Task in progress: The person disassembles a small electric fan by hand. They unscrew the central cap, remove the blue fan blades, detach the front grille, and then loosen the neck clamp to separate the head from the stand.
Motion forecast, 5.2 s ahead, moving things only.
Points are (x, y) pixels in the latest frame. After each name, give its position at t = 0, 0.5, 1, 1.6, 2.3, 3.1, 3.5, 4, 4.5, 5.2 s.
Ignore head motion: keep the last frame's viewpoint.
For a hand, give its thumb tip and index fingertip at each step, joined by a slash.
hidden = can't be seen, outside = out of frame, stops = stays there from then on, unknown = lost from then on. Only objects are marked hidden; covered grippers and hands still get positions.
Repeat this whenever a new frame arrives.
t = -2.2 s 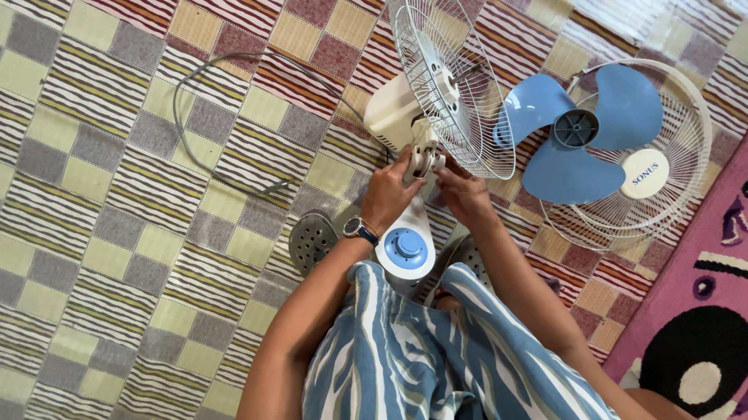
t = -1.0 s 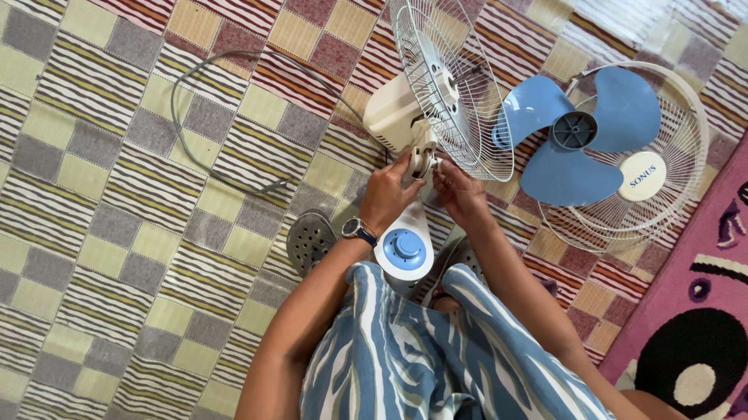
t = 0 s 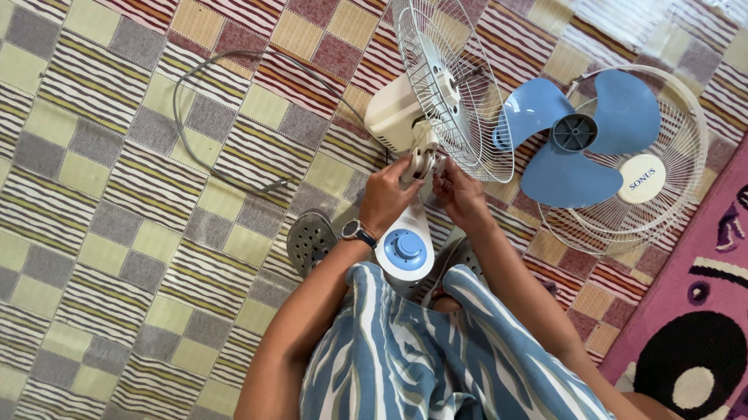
right hand: (450, 159)/(439, 164) (445, 169)/(443, 164) (446, 167)/(438, 160) (447, 165)/(436, 159) (438, 170)/(436, 165) (434, 173)/(435, 168) (439, 172)/(438, 171) (443, 166)/(433, 167) stops

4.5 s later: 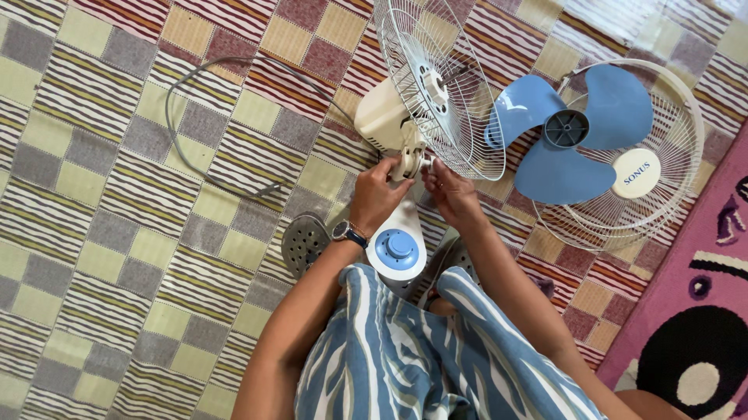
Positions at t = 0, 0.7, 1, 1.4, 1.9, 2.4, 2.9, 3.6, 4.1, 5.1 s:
left hand: (413, 181)/(401, 163) (413, 181)/(402, 162) (414, 182)/(401, 160) (414, 181)/(401, 158) (409, 176)/(406, 143) (407, 170)/(400, 144) (407, 170)/(403, 148) (408, 173)/(405, 155) stops
right hand: (438, 164)/(431, 168) (444, 165)/(442, 169) (448, 166)/(445, 169) (453, 167)/(444, 170) (438, 165)/(427, 156) (417, 172)/(419, 154) (416, 182)/(425, 155) (422, 174)/(427, 154) (438, 170)/(432, 160) (434, 165)/(428, 157)

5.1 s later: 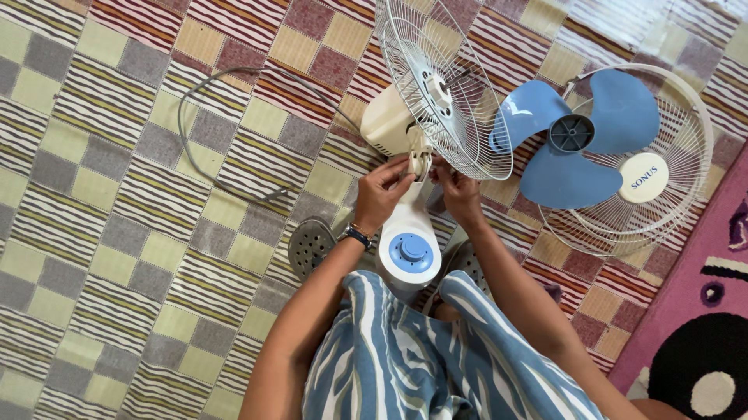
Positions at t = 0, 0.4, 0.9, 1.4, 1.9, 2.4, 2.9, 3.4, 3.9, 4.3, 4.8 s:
right hand: (441, 168)/(435, 160) (437, 172)/(432, 160) (441, 167)/(436, 165) (444, 172)/(435, 168) (442, 160)/(434, 184) (446, 161)/(434, 156) (439, 175)/(437, 157) (445, 164)/(436, 155) (442, 160)/(435, 176) (438, 158)/(429, 170) (437, 159)/(429, 164)

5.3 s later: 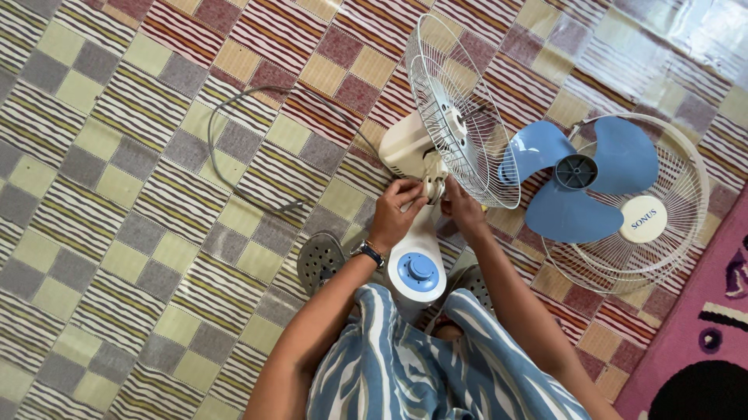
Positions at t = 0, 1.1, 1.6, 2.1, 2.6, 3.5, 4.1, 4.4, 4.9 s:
left hand: (426, 200)/(423, 185) (426, 200)/(422, 184) (425, 201)/(422, 186) (427, 205)/(422, 186) (427, 205)/(419, 182) (430, 194)/(426, 165) (432, 198)/(427, 171) stops
right hand: (452, 180)/(443, 199) (440, 203)/(448, 180) (448, 193)/(444, 183) (450, 185)/(444, 194) (453, 185)/(448, 187) (457, 177)/(446, 184) (448, 197)/(452, 182) (455, 188)/(452, 180) (451, 198)/(452, 184)

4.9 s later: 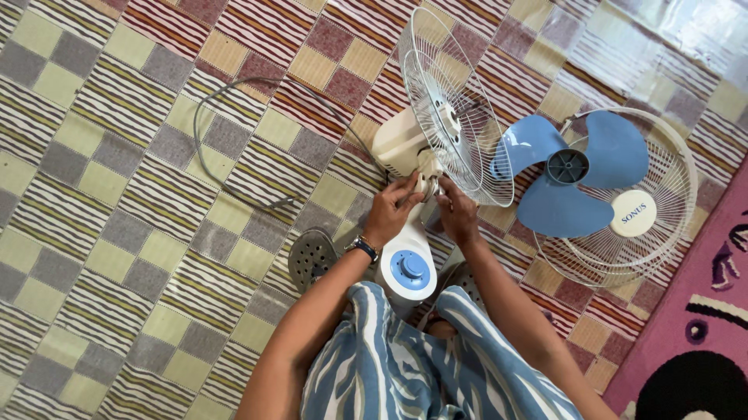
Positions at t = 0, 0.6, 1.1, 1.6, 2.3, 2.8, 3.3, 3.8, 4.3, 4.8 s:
left hand: (422, 197)/(418, 174) (423, 198)/(417, 174) (422, 198)/(417, 175) (424, 198)/(415, 179) (414, 185)/(414, 180) stops
right hand: (441, 195)/(442, 181) (450, 180)/(439, 185) (443, 178)/(431, 183) (446, 176)/(432, 197) (450, 183)/(434, 195) (439, 194)/(440, 178) (448, 189)/(438, 186) (452, 187)/(440, 189) (448, 178)/(441, 204) (439, 189)/(436, 183)

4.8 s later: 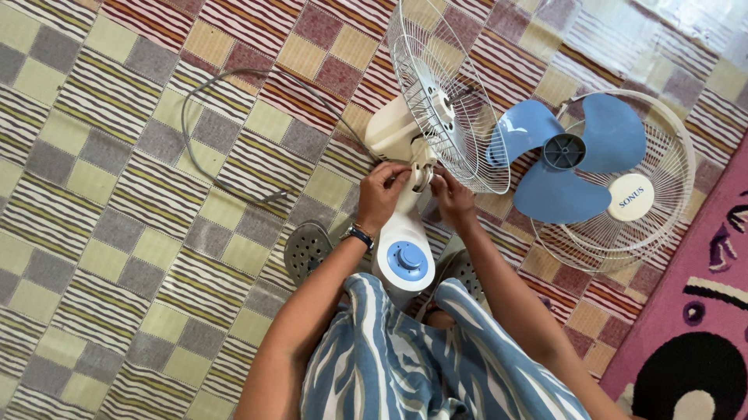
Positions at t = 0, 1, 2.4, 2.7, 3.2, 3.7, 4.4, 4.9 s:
white fan body with rear grille: (420, 144) (421, 145) (416, 135) (418, 137) (418, 136) (421, 146) (408, 127) (403, 116)
white clamp knob with bolt: (435, 177) (435, 179) (428, 165) (428, 169) (428, 168) (430, 176) (421, 163) (415, 150)
left hand: (408, 173)/(408, 168) (408, 177)/(410, 171) (414, 199)/(405, 152) (413, 200)/(405, 153) (414, 199)/(406, 152) (414, 205)/(410, 158) (407, 190)/(395, 155) (406, 180)/(390, 143)
right hand: (436, 178)/(434, 172) (432, 188)/(438, 168) (433, 154)/(422, 178) (437, 159)/(421, 183) (435, 159)/(427, 176) (435, 166)/(426, 171) (417, 164)/(423, 153) (417, 147)/(417, 149)

